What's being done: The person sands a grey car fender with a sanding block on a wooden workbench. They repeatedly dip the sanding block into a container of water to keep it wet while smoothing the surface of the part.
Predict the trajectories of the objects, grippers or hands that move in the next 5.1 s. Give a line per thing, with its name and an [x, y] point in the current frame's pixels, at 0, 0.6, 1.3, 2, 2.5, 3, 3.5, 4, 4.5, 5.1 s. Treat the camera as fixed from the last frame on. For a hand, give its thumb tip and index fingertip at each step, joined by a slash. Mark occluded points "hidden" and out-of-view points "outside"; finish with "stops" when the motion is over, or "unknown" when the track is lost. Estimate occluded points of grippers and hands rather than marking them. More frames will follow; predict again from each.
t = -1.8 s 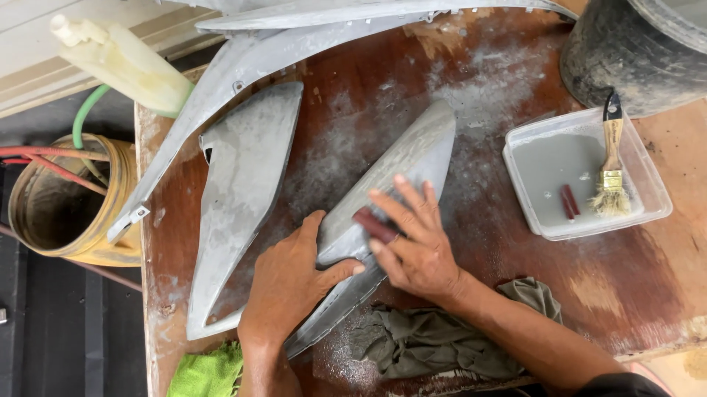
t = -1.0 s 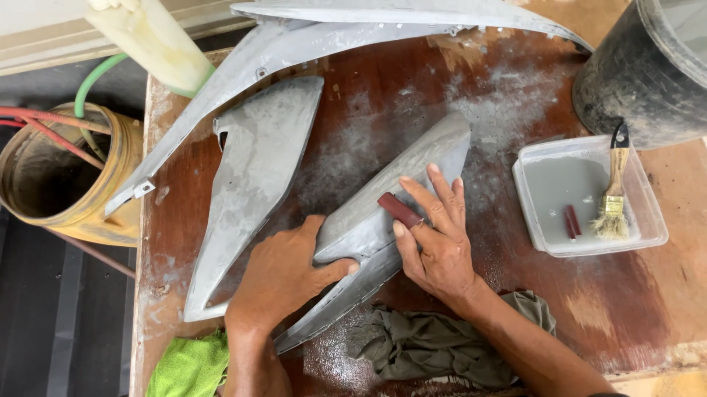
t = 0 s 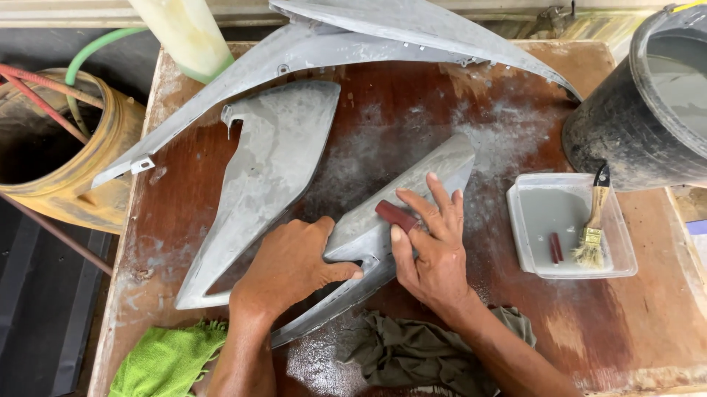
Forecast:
dark red sanding block: [395, 216] [366, 225] [372, 207] [390, 206] [427, 195] [425, 194] [425, 191] [459, 185] [537, 203] [533, 207]
grey V-shaped fender panel: [362, 227] [356, 230] [356, 228] [361, 226] [379, 223] [384, 218] [381, 218] [385, 214] [385, 205] [385, 205]
left hand: [358, 278]/[324, 250] [355, 274]/[328, 220] [357, 276]/[323, 201] [354, 275]/[331, 207] [383, 271]/[347, 204] [371, 270]/[361, 203] [370, 270]/[367, 203] [384, 263]/[363, 202] [540, 243]/[552, 208] [528, 244]/[522, 207]
right hand: [396, 231]/[384, 214] [365, 238]/[355, 234] [375, 218]/[372, 223] [384, 221]/[383, 233] [417, 211]/[410, 204] [422, 209]/[414, 197] [426, 208]/[415, 201] [456, 202]/[447, 195] [536, 216]/[534, 210] [531, 219]/[534, 224]

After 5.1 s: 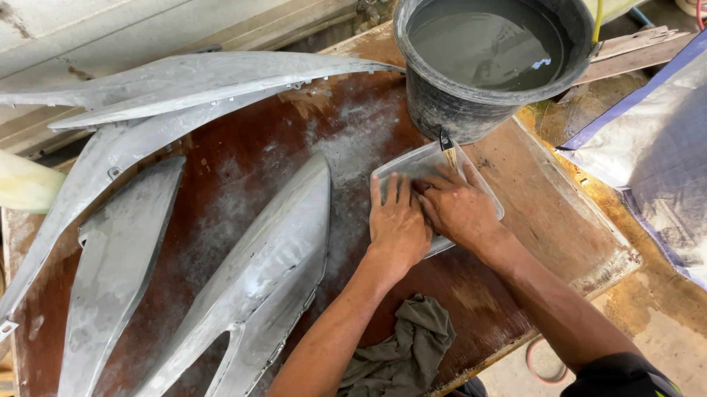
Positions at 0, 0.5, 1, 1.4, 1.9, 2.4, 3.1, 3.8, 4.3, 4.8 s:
dark red sanding block: [420, 187] [402, 173] [290, 216] [272, 259] [274, 255] [277, 237] [256, 266] [266, 238] [274, 221] [272, 227]
left hand: [423, 226]/[410, 192] [392, 224]/[379, 195] [268, 284]/[224, 255] [280, 290]/[231, 267] [280, 287]/[231, 265] [280, 288]/[230, 266] [282, 293]/[233, 273] [281, 292]/[232, 271] [280, 293]/[232, 273] [279, 296]/[224, 264]
right hand: [420, 200]/[430, 201] [395, 187]/[408, 191] [292, 230]/[290, 235] [276, 273]/[282, 279] [275, 265]/[272, 265] [279, 250]/[280, 252] [260, 278]/[251, 276] [270, 253]/[259, 245] [275, 236]/[268, 229] [273, 243]/[265, 236]

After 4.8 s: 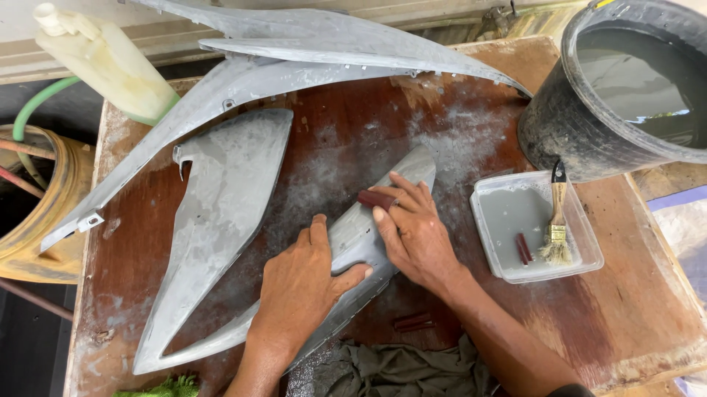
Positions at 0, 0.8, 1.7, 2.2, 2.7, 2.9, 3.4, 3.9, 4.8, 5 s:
dark red sanding block: [377, 200] [373, 237] [374, 236] [385, 228] [395, 216] [412, 200] [359, 251] [359, 251] [369, 269] [359, 276]
grey V-shaped fender panel: [358, 233] [359, 230] [359, 224] [360, 226] [362, 230] [357, 237] [333, 243] [328, 244] stops
left hand: [366, 268]/[315, 222] [366, 268]/[320, 223] [370, 266]/[321, 222] [373, 265]/[321, 222] [363, 264]/[322, 220] [333, 287]/[304, 228] [328, 302]/[299, 251] [321, 300]/[296, 244] [316, 296]/[293, 242] [316, 295]/[294, 240]
right hand: [377, 216]/[365, 207] [369, 252]/[359, 235] [373, 250]/[363, 229] [383, 242]/[373, 231] [391, 230]/[393, 248] [405, 215]/[403, 207] [356, 262]/[347, 242] [358, 263]/[344, 239] [373, 279]/[354, 263] [362, 288]/[342, 273]

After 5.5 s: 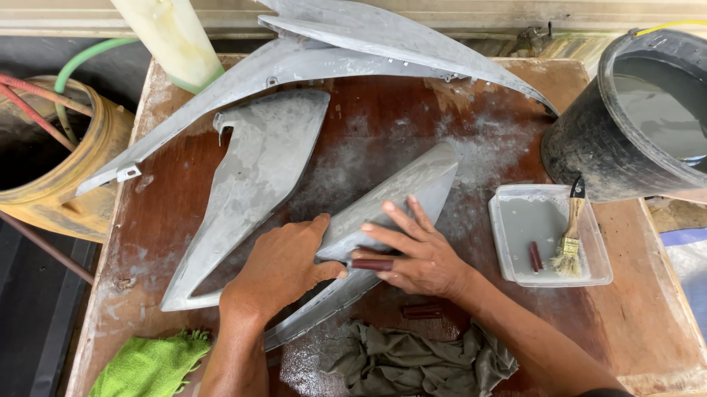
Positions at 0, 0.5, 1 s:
dark red sanding block: [372, 261] [358, 261] [353, 259]
right hand: [380, 273]/[357, 261] [366, 274]/[344, 260] [359, 272]/[340, 258]

